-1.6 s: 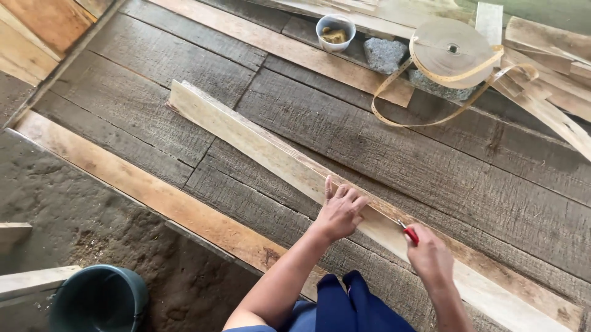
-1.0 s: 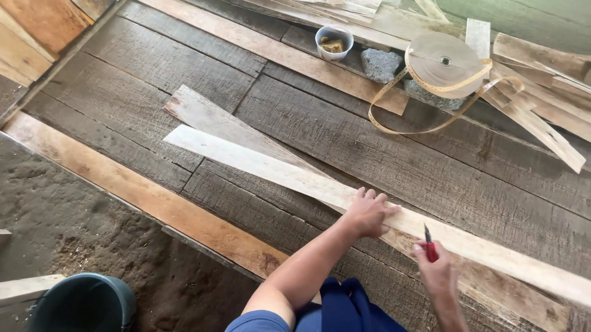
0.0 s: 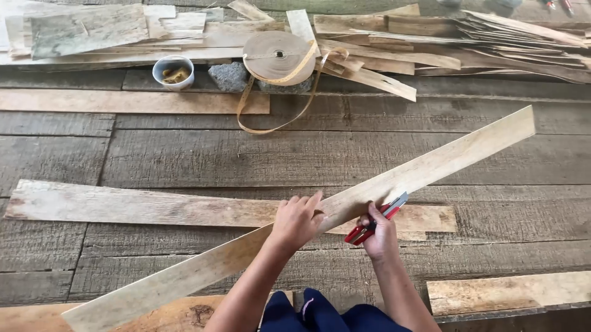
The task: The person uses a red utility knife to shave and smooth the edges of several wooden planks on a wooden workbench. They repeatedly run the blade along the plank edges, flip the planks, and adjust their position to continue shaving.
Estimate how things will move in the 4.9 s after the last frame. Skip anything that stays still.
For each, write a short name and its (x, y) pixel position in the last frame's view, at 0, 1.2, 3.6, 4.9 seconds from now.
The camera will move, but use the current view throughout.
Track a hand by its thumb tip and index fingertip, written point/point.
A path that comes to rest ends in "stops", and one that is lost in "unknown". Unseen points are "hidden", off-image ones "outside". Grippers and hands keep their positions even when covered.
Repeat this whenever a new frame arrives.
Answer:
red utility knife: (377, 219) (396, 219) (514, 151) (522, 119)
pale smooth wooden strip: (319, 216) (338, 64) (517, 135) (539, 98)
left hand: (323, 218)/(319, 194) (347, 97)/(331, 120) (389, 162)/(381, 154) (399, 115)/(389, 107)
right hand: (370, 201)/(373, 207) (386, 209)/(375, 183) (514, 142)/(524, 140) (512, 115)/(515, 116)

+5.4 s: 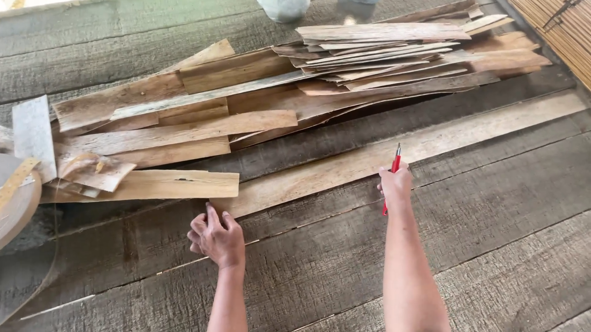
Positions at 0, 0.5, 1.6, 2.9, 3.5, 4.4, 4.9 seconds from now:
red utility knife: (393, 172) (378, 178) (371, 193) (340, 254) outside outside outside
pale smooth wooden strip: (404, 151) (407, 149) (403, 151) (410, 155) (372, 118) stops
left hand: (225, 216)/(210, 205) (222, 222)/(212, 209) (222, 226)/(216, 215) (228, 231)/(215, 212) outside outside outside
right hand: (383, 169)/(388, 169) (368, 178)/(378, 168) (362, 185)/(367, 173) (334, 253)/(331, 242) outside outside outside

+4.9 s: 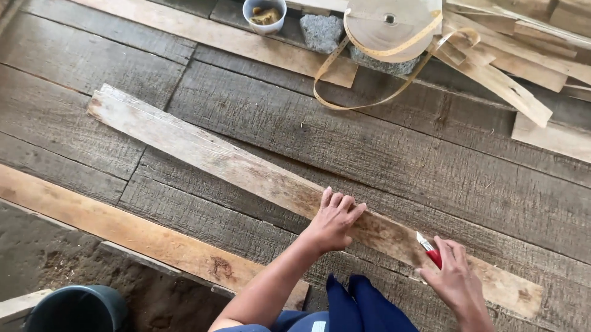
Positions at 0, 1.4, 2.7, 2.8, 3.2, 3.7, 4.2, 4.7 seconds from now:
red utility knife: (431, 253) (475, 239) outside outside outside outside outside outside
brown-stained wooden strip: (300, 196) (326, 148) (433, 274) (453, 291) outside outside outside outside
left hand: (349, 238)/(364, 205) (321, 187)/(334, 155) outside/(464, 288) outside/(489, 310) outside outside outside outside
right hand: (419, 271)/(439, 237) (450, 238)/(457, 240) outside outside outside outside outside outside

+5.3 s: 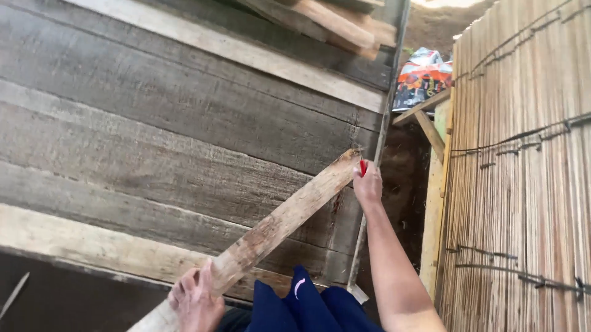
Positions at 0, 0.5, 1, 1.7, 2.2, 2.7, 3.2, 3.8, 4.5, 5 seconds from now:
red utility knife: (363, 168) (372, 161) (393, 171) (406, 172) (400, 182) (384, 170) (406, 170) (390, 144) (361, 178) (363, 179)
brown-stained wooden strip: (231, 263) (253, 259) (260, 256) (278, 258) (270, 263) (269, 277) (295, 267) (308, 265) (334, 261) (338, 267)
left hand: (219, 300)/(208, 261) (329, 225)/(314, 195) (324, 217)/(316, 187) (340, 226)/(329, 192) (343, 234)/(332, 199) (334, 240)/(319, 208) (345, 222)/(323, 194) (332, 260)/(305, 237) (355, 247)/(329, 227) (358, 246)/(334, 227)
right hand: (357, 169)/(361, 164) (368, 157)/(366, 159) (381, 158)/(373, 153) (396, 164)/(385, 155) (396, 175)/(384, 164) (378, 177)/(373, 159) (392, 161)/(393, 163) (380, 147)/(386, 147) (360, 183)/(351, 164) (362, 185)/(354, 164)

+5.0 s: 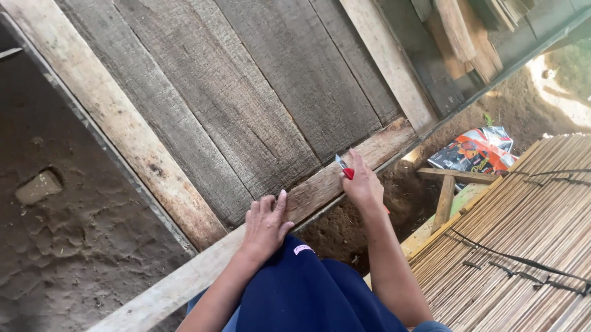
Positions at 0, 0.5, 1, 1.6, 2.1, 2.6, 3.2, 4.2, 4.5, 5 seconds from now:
red utility knife: (346, 171) (348, 171) (350, 173) (281, 220) (246, 242) (242, 250) (238, 249) (246, 264) (239, 252) (239, 243)
brown-stained wooden strip: (259, 228) (257, 235) (233, 257) (236, 254) (227, 260) (230, 256) (229, 254) (223, 262) stops
left hand: (292, 226)/(285, 192) (293, 228)/(286, 195) (230, 259)/(220, 238) (240, 268)/(222, 249) (238, 264)/(228, 253) (241, 266)/(232, 249) (238, 264)/(237, 247) (231, 262)/(231, 251) stops
right hand: (341, 175)/(350, 152) (342, 176)/(349, 154) (346, 176)/(352, 155) (275, 221)/(268, 216) (234, 253)/(234, 226) (239, 260)/(251, 257) (237, 259)/(249, 257) (243, 277)/(257, 274) (237, 262)/(250, 260) (242, 253)/(251, 250)

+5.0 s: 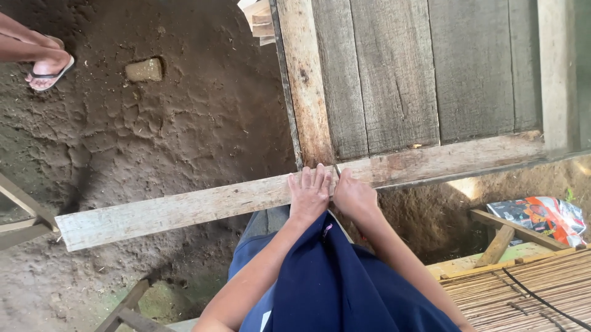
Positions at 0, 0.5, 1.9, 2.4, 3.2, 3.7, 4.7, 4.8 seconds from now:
red utility knife: (339, 173) (342, 194) (338, 173) (344, 202) (358, 169) (377, 158) (353, 162) (362, 163)
brown-stained wooden strip: (319, 182) (316, 182) (320, 180) (315, 182) (330, 188) (454, 165) (445, 162) (445, 163)
whitish wooden offcut: hidden hidden hidden hidden hidden (236, 194) (156, 240) (188, 207)
left hand: (324, 188)/(328, 176) (325, 187)/(327, 178) (323, 185)/(326, 175) (325, 182)/(325, 177) (331, 178)/(328, 177) (350, 178)/(342, 171) (320, 162)/(308, 159) (333, 147)/(326, 131)
right hand: (339, 182)/(345, 184) (342, 203)/(348, 206) (337, 182)/(344, 186) (344, 210)/(349, 214) (354, 177)/(366, 170) (364, 171)/(377, 162) (350, 174)/(359, 163) (358, 168)/(363, 162)

